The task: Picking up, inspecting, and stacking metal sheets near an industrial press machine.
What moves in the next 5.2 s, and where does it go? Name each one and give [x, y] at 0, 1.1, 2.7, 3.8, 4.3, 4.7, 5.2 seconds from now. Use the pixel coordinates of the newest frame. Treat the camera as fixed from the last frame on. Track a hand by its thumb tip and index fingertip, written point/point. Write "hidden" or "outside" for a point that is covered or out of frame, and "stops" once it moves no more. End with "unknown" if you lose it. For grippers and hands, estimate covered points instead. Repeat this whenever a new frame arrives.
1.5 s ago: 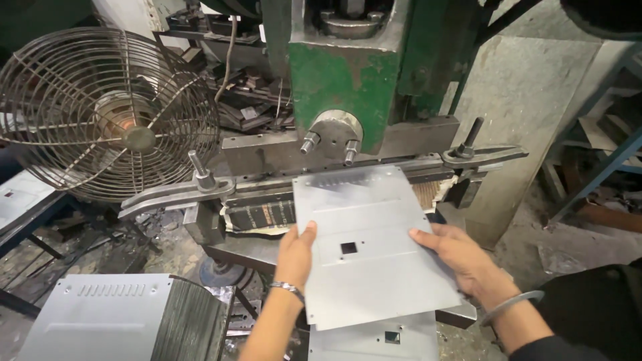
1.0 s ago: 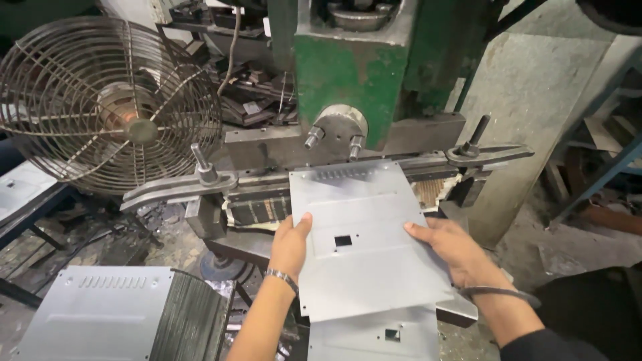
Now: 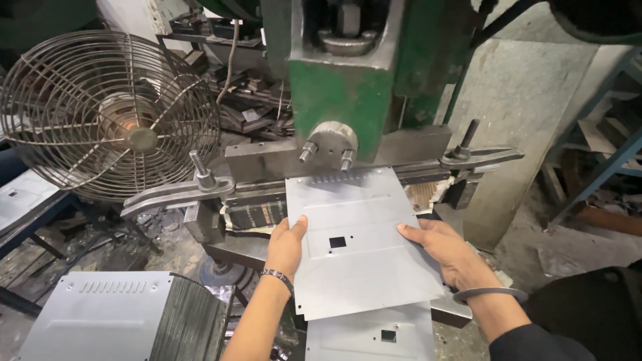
grey vented metal sheet: [359, 241] [316, 275] [363, 262] [368, 327] [360, 336] stops
grey vented metal sheet: [100, 324] [100, 324] [100, 324] [100, 324] [100, 324] [100, 324] [160, 326]
left hand: [304, 216]/[310, 214] [370, 244]/[355, 217] [315, 266]/[306, 252] [326, 347]/[328, 334] [259, 302]/[253, 297] [22, 350]/outside [161, 339]/[111, 351]
right hand: [399, 227]/[394, 231] [366, 289]/[356, 282] [413, 283]/[413, 270] unknown

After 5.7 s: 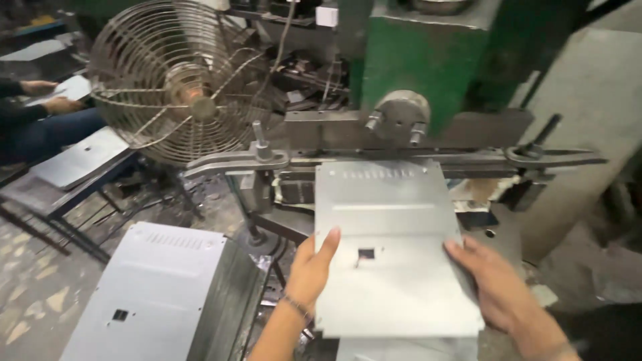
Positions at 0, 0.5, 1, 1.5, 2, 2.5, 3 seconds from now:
grey vented metal sheet: [391, 249] [422, 232] [424, 232] [418, 235] [347, 287] [417, 247] [421, 227]
left hand: [334, 232]/[344, 226] [368, 209]/[374, 209] [369, 207]/[371, 210] [364, 221]/[363, 216] [423, 227]/[383, 246] [360, 216]/[334, 206] [363, 195]/[369, 196]
right hand: [449, 246]/[437, 243] [471, 223]/[459, 225] [471, 222]/[460, 224] [465, 234]/[460, 238] [483, 265]/[443, 270] [470, 247]/[452, 243] [474, 226]/[459, 226]

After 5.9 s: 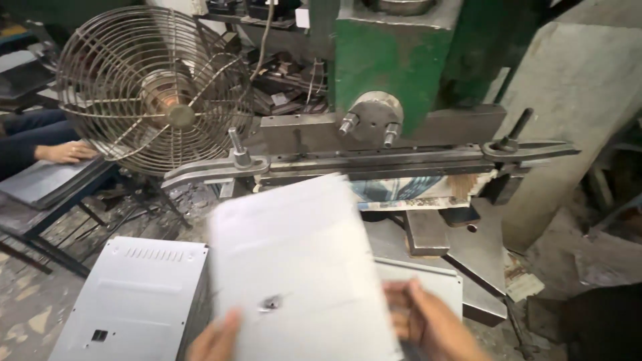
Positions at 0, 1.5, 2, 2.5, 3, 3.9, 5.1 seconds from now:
grey vented metal sheet: [301, 281] [401, 229] [337, 306] [405, 242] [409, 224] [407, 298] [399, 323]
right hand: [411, 282]/[384, 292] [449, 256]/[443, 250] [437, 279]/[407, 285] [452, 245]/[438, 243] [457, 220]/[446, 225] [455, 328]/[496, 309] [443, 355]/[455, 345]

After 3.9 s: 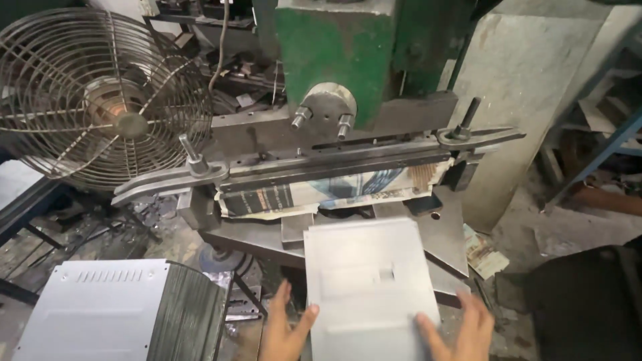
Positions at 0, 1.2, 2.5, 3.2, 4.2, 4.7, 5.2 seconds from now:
grey vented metal sheet: [369, 296] [368, 321] [367, 329] stops
grey vented metal sheet: [92, 317] [92, 317] hidden [359, 225] [360, 225] [328, 263] [301, 310]
left hand: [314, 307]/[294, 283] [312, 296]/[303, 301] unknown
right hand: [423, 318]/[458, 295] [416, 345]/[428, 334] [373, 302]/[358, 298] [408, 211]/[405, 220] [408, 211]/[404, 217] [427, 235]/[404, 246] [342, 300]/[334, 295]

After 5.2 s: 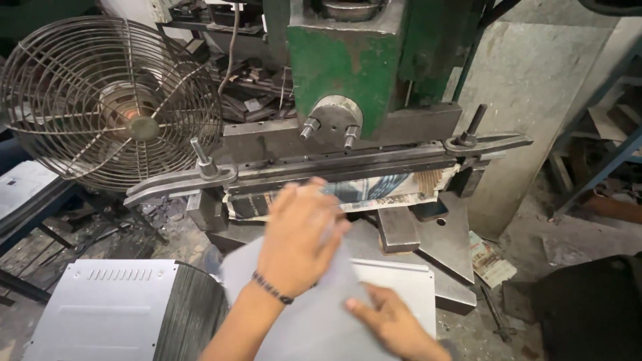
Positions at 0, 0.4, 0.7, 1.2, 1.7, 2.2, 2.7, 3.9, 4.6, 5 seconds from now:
grey vented metal sheet: [306, 311] [368, 228] [366, 230] [368, 228] [367, 233] [374, 294] [370, 320] [358, 341] stops
grey vented metal sheet: [104, 316] [104, 316] [104, 316] [104, 316] [104, 316] [104, 316] [104, 316] [104, 316] [297, 271] [351, 258]
left hand: [341, 227]/[329, 215] [304, 219]/[315, 233] [301, 219]/[315, 226] [301, 218]/[313, 224] [304, 225]/[308, 225] [308, 299]/[306, 282] [310, 314]/[315, 323] [2, 349]/[2, 357] unknown
right hand: [347, 302]/[339, 297] [413, 211]/[401, 216] [408, 212]/[398, 217] [407, 210]/[398, 212] [407, 213]/[400, 213] [418, 311]/[454, 284] [401, 329]/[424, 316] unknown

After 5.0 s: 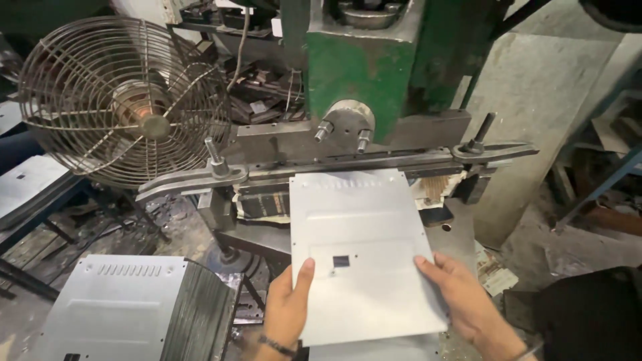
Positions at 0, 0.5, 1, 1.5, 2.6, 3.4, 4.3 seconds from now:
grey vented metal sheet: [363, 256] [377, 230] [378, 230] [376, 234] [382, 282] [381, 233] [366, 231]
left hand: [309, 263]/[318, 262] [327, 232]/[337, 235] [326, 232]/[333, 232] [330, 239]/[329, 230] [339, 255]/[302, 228] [320, 212]/[324, 215] [320, 240]/[320, 240]
right hand: [419, 258]/[407, 261] [430, 228]/[422, 234] [429, 228]/[420, 233] [430, 233]/[420, 234] [431, 281]/[415, 276] [425, 209]/[416, 217] [423, 236]/[419, 238]

